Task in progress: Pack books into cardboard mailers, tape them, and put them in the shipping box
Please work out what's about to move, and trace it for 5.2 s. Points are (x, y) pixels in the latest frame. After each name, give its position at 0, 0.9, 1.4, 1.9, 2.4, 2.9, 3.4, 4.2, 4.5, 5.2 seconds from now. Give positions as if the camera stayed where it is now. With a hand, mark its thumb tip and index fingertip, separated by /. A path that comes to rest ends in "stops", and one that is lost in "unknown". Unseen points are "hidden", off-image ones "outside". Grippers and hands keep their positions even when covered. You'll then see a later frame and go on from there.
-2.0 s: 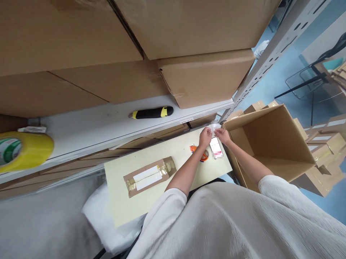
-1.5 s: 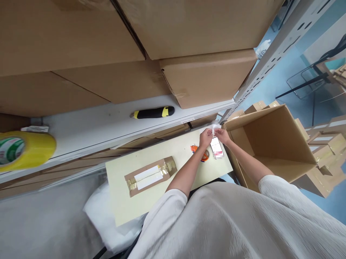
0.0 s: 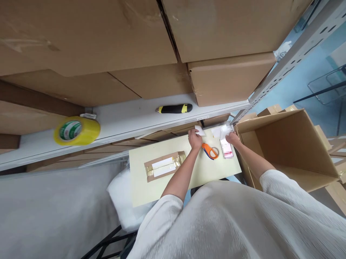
small taped cardboard mailer: (164, 166) (164, 166) (164, 166) (164, 166) (164, 166) (164, 166) (164, 166) (164, 166) (164, 166) (171, 175)
white shipping label: (200, 131) (203, 137) (186, 147) (165, 168) (164, 167) (166, 166) (166, 166) (165, 166) (165, 166) (170, 174)
left hand: (197, 136)/(199, 132) (200, 140)/(203, 134) (175, 151)/(175, 142) (150, 169)/(149, 166) (156, 171)/(151, 165) (157, 171)/(154, 165) (158, 171)/(157, 165) (164, 183)/(165, 168) (165, 180)/(157, 165) (159, 184)/(164, 163)
right hand: (226, 136)/(229, 134) (223, 139)/(222, 133) (194, 150)/(194, 148) (169, 164)/(172, 161) (174, 166)/(173, 162) (177, 164)/(175, 155) (175, 166)/(173, 156) (167, 180)/(167, 165) (172, 174)/(177, 159) (180, 184)/(179, 164)

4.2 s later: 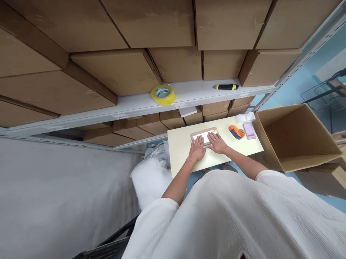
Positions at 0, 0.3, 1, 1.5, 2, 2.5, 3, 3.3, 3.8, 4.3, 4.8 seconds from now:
small taped cardboard mailer: (205, 137) (205, 137) (208, 144) (226, 141) (273, 142) (291, 138) (286, 134) (284, 134) (269, 135) (257, 135) (250, 134)
white shipping label: (204, 136) (204, 136) (208, 143) (226, 141) (272, 141) (291, 137) (286, 134) (284, 134) (269, 135) (257, 135) (250, 134)
left hand: (205, 148)/(205, 137) (204, 148)/(198, 135) (199, 151)/(202, 134) (217, 148)/(223, 130) (261, 147)/(272, 129) (281, 138)/(295, 125) (279, 132)/(292, 125) (278, 132)/(287, 125) (262, 136)/(266, 131) (252, 139)/(254, 136) (250, 138)/(251, 136)
right hand: (207, 146)/(206, 135) (210, 142)/(212, 132) (216, 152)/(214, 136) (233, 152)/(233, 135) (280, 155)/(285, 139) (293, 150)/(304, 138) (285, 144)/(296, 136) (284, 141)/(292, 135) (269, 141)/(272, 139) (257, 141)/(260, 139) (248, 141)/(250, 140)

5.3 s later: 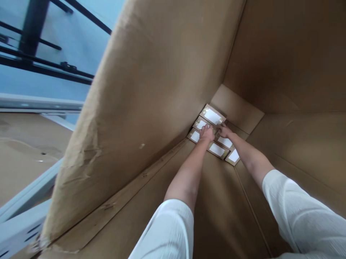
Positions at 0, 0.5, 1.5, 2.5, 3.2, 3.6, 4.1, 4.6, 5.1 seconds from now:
left hand: (213, 133)/(213, 128) (223, 135)/(223, 127) outside outside outside outside outside outside outside

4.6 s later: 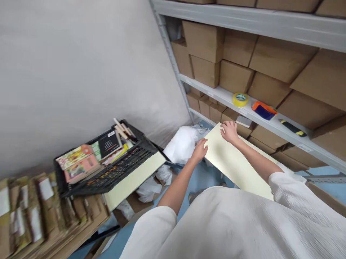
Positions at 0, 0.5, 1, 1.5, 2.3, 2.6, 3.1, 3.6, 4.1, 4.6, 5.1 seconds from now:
small pink book: (81, 169) (81, 169) (81, 169) (81, 169) (81, 169) (79, 173) (76, 169) (171, 145) (209, 142) (218, 145) (219, 145)
left hand: (206, 147)/(208, 140) (153, 162)/(154, 154) (115, 174)/(115, 166) (80, 184)/(78, 176) (76, 183)/(83, 173) (71, 183)/(80, 174) (62, 172)/(72, 164) (162, 148)/(167, 145) (205, 146)/(209, 144) (210, 148)/(215, 147) (212, 152)/(216, 150)
right hand: (221, 129)/(220, 127) (164, 149)/(164, 147) (123, 161)/(123, 161) (97, 168)/(96, 169) (91, 173)/(87, 172) (84, 172)/(86, 172) (84, 160)/(88, 158) (174, 143)/(174, 139) (210, 143)/(209, 147) (222, 148)/(220, 149) (222, 151)/(222, 149)

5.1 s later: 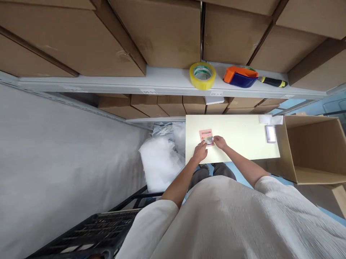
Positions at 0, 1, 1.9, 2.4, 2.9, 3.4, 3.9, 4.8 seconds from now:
small pink book: (207, 137) (212, 138) (203, 135) (208, 135) (199, 135) (195, 128) (194, 123) (193, 122)
left hand: (206, 150)/(207, 144) (214, 148)/(212, 140) (201, 148)/(202, 141) (205, 141)/(206, 136) (195, 148)/(199, 142) (194, 147)/(195, 137) (194, 143)/(193, 130) (207, 140)/(209, 134)
right hand: (214, 140)/(212, 138) (214, 139)/(215, 140) (208, 143)/(208, 139) (211, 135)/(209, 136) (204, 151)/(202, 145) (203, 148)/(199, 138) (201, 143)/(196, 133) (263, 107)/(260, 104)

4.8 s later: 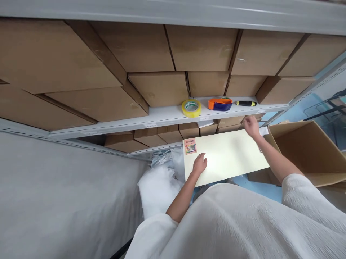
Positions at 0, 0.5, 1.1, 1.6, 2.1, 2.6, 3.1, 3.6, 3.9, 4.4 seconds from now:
orange and blue tape dispenser: (220, 104) (220, 104) (220, 104) (220, 104) (220, 104) (220, 104) (220, 104) (237, 124) (242, 142) (248, 148)
black and yellow utility knife: (245, 104) (243, 103) (259, 131) (258, 150) (260, 150) (262, 155) stops
left hand: (205, 159)/(206, 153) (224, 159)/(224, 153) (235, 157)/(236, 152) (238, 163)/(237, 158) (234, 162)/(234, 157) (226, 161)/(227, 156) (212, 163)/(213, 158) (218, 165)/(220, 161) (223, 167)/(226, 164) (223, 172)/(225, 168)
right hand: (244, 121)/(241, 120) (245, 105)/(243, 102) (257, 134)/(256, 131) (256, 154)/(256, 152) (254, 150)/(254, 149) (234, 117)/(231, 112) (226, 108)/(223, 106) (242, 132)/(238, 129) (244, 148)/(242, 147) (247, 153)/(245, 152)

